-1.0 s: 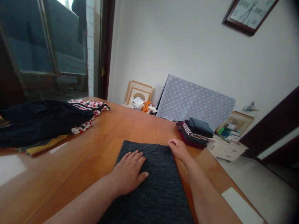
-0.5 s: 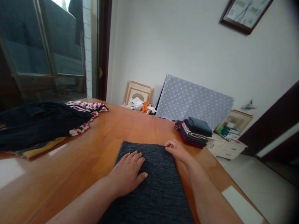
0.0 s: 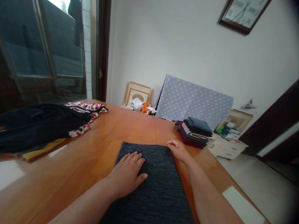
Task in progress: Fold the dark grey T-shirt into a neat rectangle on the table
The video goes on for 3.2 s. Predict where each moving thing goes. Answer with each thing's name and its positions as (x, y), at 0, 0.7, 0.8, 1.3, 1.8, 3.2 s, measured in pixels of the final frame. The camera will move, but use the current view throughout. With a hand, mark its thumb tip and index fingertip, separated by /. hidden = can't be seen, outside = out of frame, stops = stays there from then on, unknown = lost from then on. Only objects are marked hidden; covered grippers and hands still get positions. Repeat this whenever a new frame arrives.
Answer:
dark grey T-shirt: (149, 181) (149, 181) (148, 180) (148, 181) (148, 181) (145, 186)
right hand: (169, 146)/(167, 146) (168, 145)/(167, 147) (167, 146)/(166, 147) (162, 147)/(159, 147) (153, 155)/(155, 144) (169, 144)/(167, 146)

